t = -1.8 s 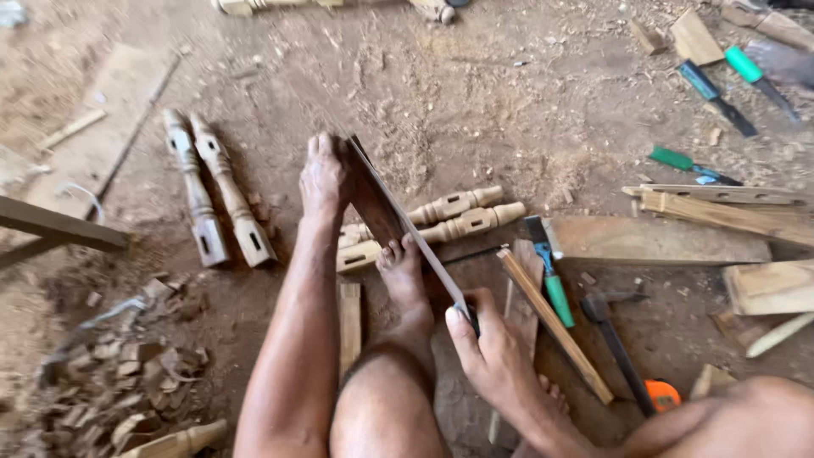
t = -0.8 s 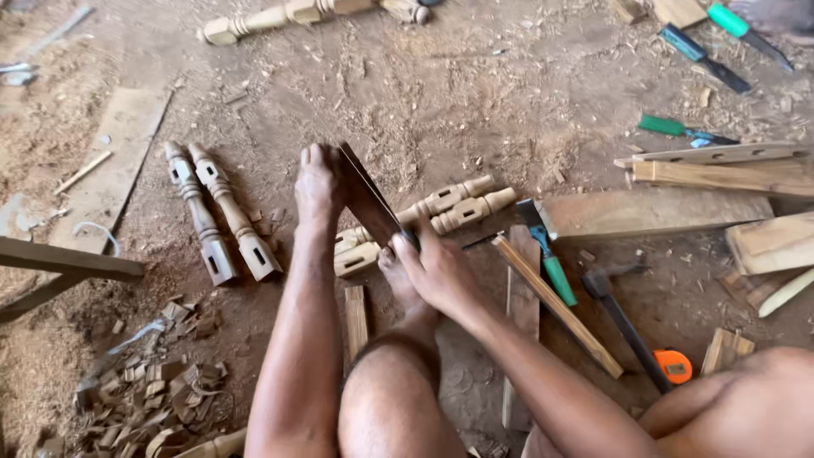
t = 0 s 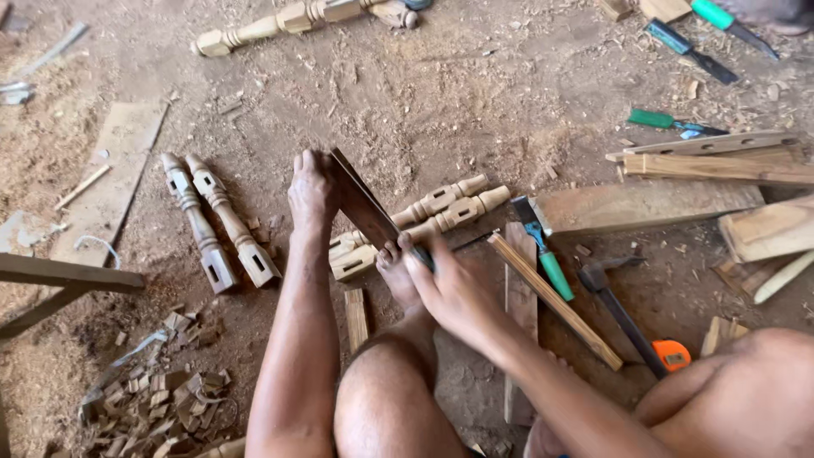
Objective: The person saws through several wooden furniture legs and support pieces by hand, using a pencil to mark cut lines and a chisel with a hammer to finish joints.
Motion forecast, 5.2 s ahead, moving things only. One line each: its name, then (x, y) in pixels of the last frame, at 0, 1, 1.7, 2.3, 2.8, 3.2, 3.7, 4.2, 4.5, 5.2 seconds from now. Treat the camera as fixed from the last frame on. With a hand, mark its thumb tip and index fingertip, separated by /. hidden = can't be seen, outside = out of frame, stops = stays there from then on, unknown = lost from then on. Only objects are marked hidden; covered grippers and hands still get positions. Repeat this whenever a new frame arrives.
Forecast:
hand saw with blue handle: (388, 216) (541, 291) (469, 290) (430, 248) (381, 202) (358, 177) (383, 216) (568, 290) (574, 311) (547, 280)
dark brown wooden plank: (361, 207) (363, 204) (363, 216) (368, 214) (365, 203) (363, 202) (360, 207) (365, 208) (368, 234) (361, 266)
left hand: (320, 151)/(317, 157) (326, 158)/(322, 162) (334, 182)/(323, 175) (338, 172)/(329, 168) (334, 156)/(325, 159) (327, 163)/(321, 160) (323, 164)/(318, 157) (339, 169)/(326, 160) (342, 184)/(324, 185) (369, 342)/(375, 344)
right hand: (417, 259)/(423, 256) (585, 379)/(580, 358) (533, 374)/(531, 351) (486, 328)/(489, 311) (427, 275)/(438, 259) (409, 251)/(424, 252) (429, 284)/(438, 273) (618, 393)/(609, 369) (619, 405)/(610, 369) (591, 377)/(599, 376)

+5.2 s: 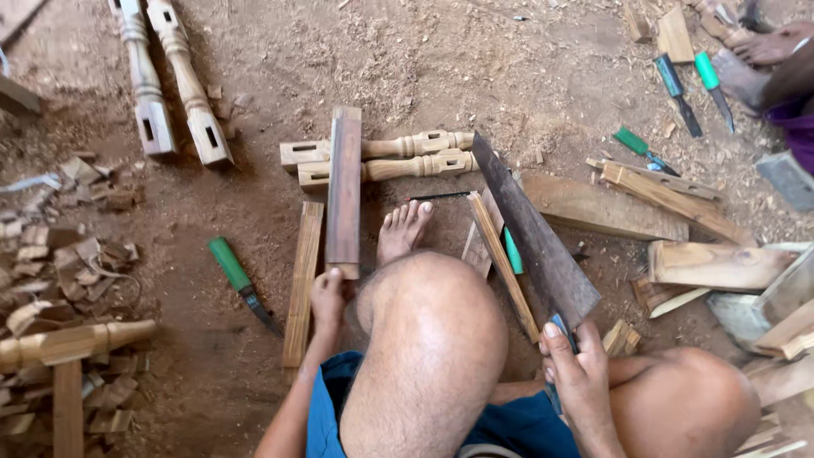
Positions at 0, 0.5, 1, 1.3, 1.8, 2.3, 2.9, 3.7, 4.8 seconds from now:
hand saw with blue handle: (537, 242) (548, 235) (565, 231) (591, 224) (508, 187) (454, 158) (466, 158) (482, 141) (422, 153)
dark brown wooden plank: (345, 191) (370, 193) (370, 186) (370, 187) (406, 176) (416, 166) (416, 172) (385, 168) (386, 162)
left hand: (330, 268)/(334, 272) (366, 234)/(351, 233) (370, 213)/(360, 215) (374, 207)/(366, 206) (415, 210)/(410, 208) (363, 127)/(362, 123) (377, 119)/(376, 119) (347, 107)/(375, 106) (355, 100)/(356, 103)
right hand: (551, 330)/(555, 331) (568, 315)/(569, 302) (578, 322)/(584, 310) (584, 332)/(590, 326) (507, 256)/(507, 259) (475, 217)/(469, 213) (482, 218)/(476, 218) (493, 211)/(486, 212) (447, 204)/(439, 207)

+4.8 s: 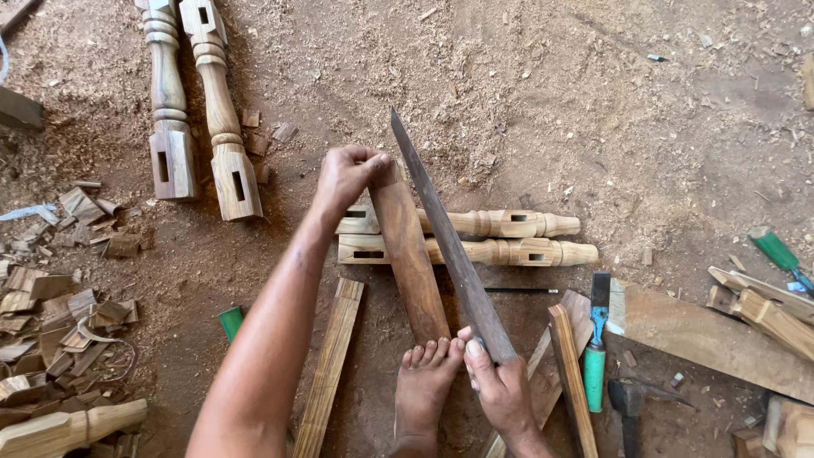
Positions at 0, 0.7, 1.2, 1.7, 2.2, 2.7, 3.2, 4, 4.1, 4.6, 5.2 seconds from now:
hand saw with blue handle: (455, 257) (442, 252) (430, 233) (419, 202) (414, 191) (408, 177) (409, 180) (407, 189) (413, 190) (419, 208) (445, 253)
right hand: (474, 345)/(462, 337) (458, 340)/(450, 332) (444, 311)/(441, 308) (432, 278)/(437, 295) (426, 264)/(432, 276) (421, 248)/(430, 263) (422, 244)/(430, 255) (425, 267)/(433, 274) (427, 263)/(434, 273) (432, 281)/(432, 297) (469, 344)/(453, 341)

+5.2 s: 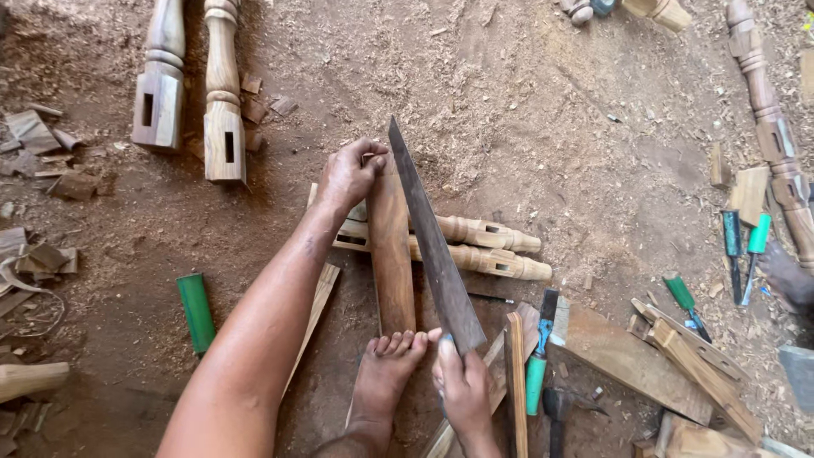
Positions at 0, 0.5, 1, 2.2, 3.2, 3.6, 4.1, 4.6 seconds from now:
hand saw with blue handle: (435, 252) (438, 261) (431, 248) (432, 253) (428, 220) (420, 206) (449, 266) (440, 255)
right hand: (445, 340)/(429, 336) (442, 343)/(431, 349) (432, 319)/(423, 327) (438, 324)/(427, 336) (442, 325)/(430, 332) (446, 313)/(434, 328) (459, 359)/(446, 375) (452, 342)/(444, 360)

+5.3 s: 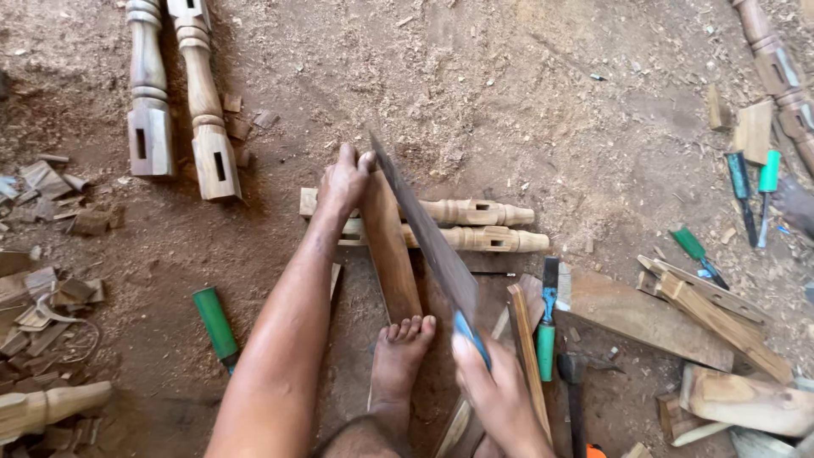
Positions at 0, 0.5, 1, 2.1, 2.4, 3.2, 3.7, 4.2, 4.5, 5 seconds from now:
hand saw with blue handle: (435, 248) (474, 264) (485, 341) (454, 298) (451, 312) (454, 323) (441, 218) (450, 234) (456, 247) (449, 225)
dark brown wooden plank: (388, 244) (387, 223) (397, 219) (395, 217) (390, 203) (389, 197) (386, 203) (391, 201) stops
left hand: (367, 154)/(356, 158) (383, 121)/(378, 125) (419, 136)/(407, 127) (395, 131)/(384, 126) (387, 126)/(376, 128) (387, 119)/(375, 117) (393, 118)/(377, 121) (396, 118)/(383, 116) stops
right hand: (456, 323)/(448, 336) (500, 403)/(486, 369) outside/(483, 418) (457, 377)/(451, 350) (463, 434)/(457, 402) (458, 437)/(460, 405) (454, 335)/(457, 316) (458, 357)/(473, 322) (471, 365)/(479, 335) (462, 343)/(469, 317)

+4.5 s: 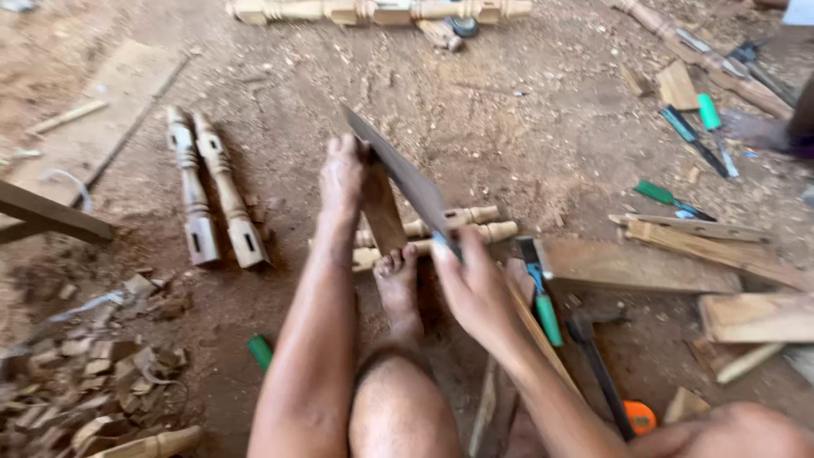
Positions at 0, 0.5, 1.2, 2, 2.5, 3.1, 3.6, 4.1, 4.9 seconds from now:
hand saw with blue handle: (410, 184) (399, 171) (424, 201) (665, 388) (701, 407) (675, 384) (671, 387) (685, 389) (590, 301)
dark brown wooden plank: (382, 207) (383, 203) (382, 209) (370, 211) (410, 216) (484, 267) (474, 264) (473, 268) (460, 266)
left hand: (361, 142)/(356, 146) (360, 143)/(355, 142) (364, 150)/(357, 151) (376, 181)/(344, 154) (418, 203)/(408, 188) (514, 267)/(518, 247) (462, 274)/(481, 249) (516, 270)/(518, 248) (528, 262)/(538, 244)
right hand: (450, 261)/(457, 249) (437, 247)/(445, 240) (453, 265)/(462, 257) outside outside outside outside outside (613, 382)/(619, 372)

